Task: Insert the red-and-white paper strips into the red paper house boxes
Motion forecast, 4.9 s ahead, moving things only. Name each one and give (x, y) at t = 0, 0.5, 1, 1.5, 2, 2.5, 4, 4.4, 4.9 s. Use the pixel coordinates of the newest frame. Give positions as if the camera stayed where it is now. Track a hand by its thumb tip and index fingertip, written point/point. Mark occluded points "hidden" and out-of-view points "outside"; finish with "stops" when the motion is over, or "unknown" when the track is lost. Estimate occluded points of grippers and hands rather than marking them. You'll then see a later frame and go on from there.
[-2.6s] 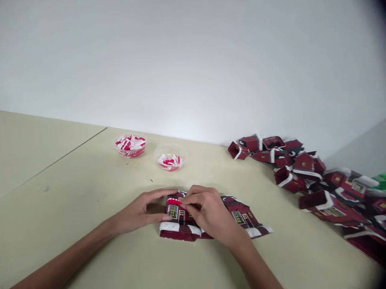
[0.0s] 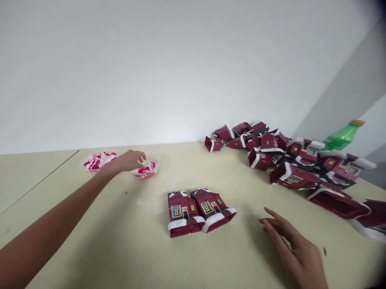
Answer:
red house box with snowy trim: (183, 214) (183, 214) (183, 214) (183, 214) (180, 215) (181, 214) (174, 210) (173, 213) hidden
red-and-white paper strip: hidden (139, 159) (164, 177) (169, 197) (178, 195) (177, 201) (174, 201) (173, 201) hidden
left hand: (146, 163)/(144, 161) (142, 165)/(140, 161) (166, 180)/(168, 175) (166, 195)/(168, 191) (176, 233)/(171, 191) (179, 238)/(174, 191) (179, 237)/(176, 192) (180, 235)/(176, 192) unknown
right hand: (267, 226)/(265, 211) (254, 227)/(251, 207) (238, 216)/(233, 190) (169, 201)/(162, 195) (175, 198)/(173, 195) (183, 201)/(178, 202) (184, 202)/(186, 214) (185, 206)/(183, 216) (233, 202)/(224, 182)

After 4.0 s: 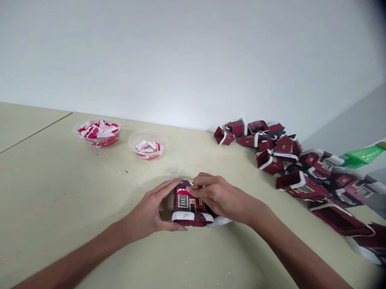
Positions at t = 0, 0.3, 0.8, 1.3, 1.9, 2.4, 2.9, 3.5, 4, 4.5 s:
red house box with snowy trim: (191, 206) (196, 212) hidden hidden hidden hidden hidden hidden hidden hidden
red house box with snowy trim: (220, 218) (220, 218) (220, 218) (217, 205) (177, 213) (180, 212) stops
red-and-white paper strip: hidden hidden hidden hidden hidden (157, 140) (197, 182) (190, 177) (173, 197) (171, 201)
right hand: (196, 194)/(196, 208) (197, 199)/(193, 209) (252, 205)/(244, 181) (227, 214)/(218, 195) (184, 234)/(183, 212) (194, 232)/(191, 218) (199, 202)/(199, 185) (188, 180)/(184, 178) (182, 201)/(174, 196) (182, 201)/(170, 197)

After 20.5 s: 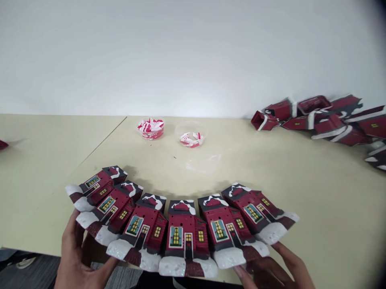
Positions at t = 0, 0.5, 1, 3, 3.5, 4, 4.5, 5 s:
red house box with snowy trim: (95, 187) (96, 187) (136, 174) (164, 167) (164, 167) (164, 167) (164, 167) (164, 171)
red house box with snowy trim: (115, 210) (114, 212) (159, 192) (189, 184) stops
red house box with snowy trim: (142, 230) (142, 232) (190, 208) (222, 196) stops
red house box with snowy trim: (186, 238) (185, 239) (228, 214) (256, 204) stops
red house box with snowy trim: (226, 230) (228, 231) (264, 208) (283, 187) stops
red house box with snowy trim: hidden hidden (291, 196) (309, 181) stops
red-and-white paper strip: hidden hidden hidden (214, 107) (199, 131) (164, 141) (164, 154) (164, 154)
left hand: (124, 243)/(80, 207) (124, 238)/(86, 203) (172, 213)/(135, 186) (212, 113)/(206, 118) (199, 127)/(190, 143) (164, 137)/(161, 149) (153, 159)/(161, 148) (158, 164)/(164, 159)

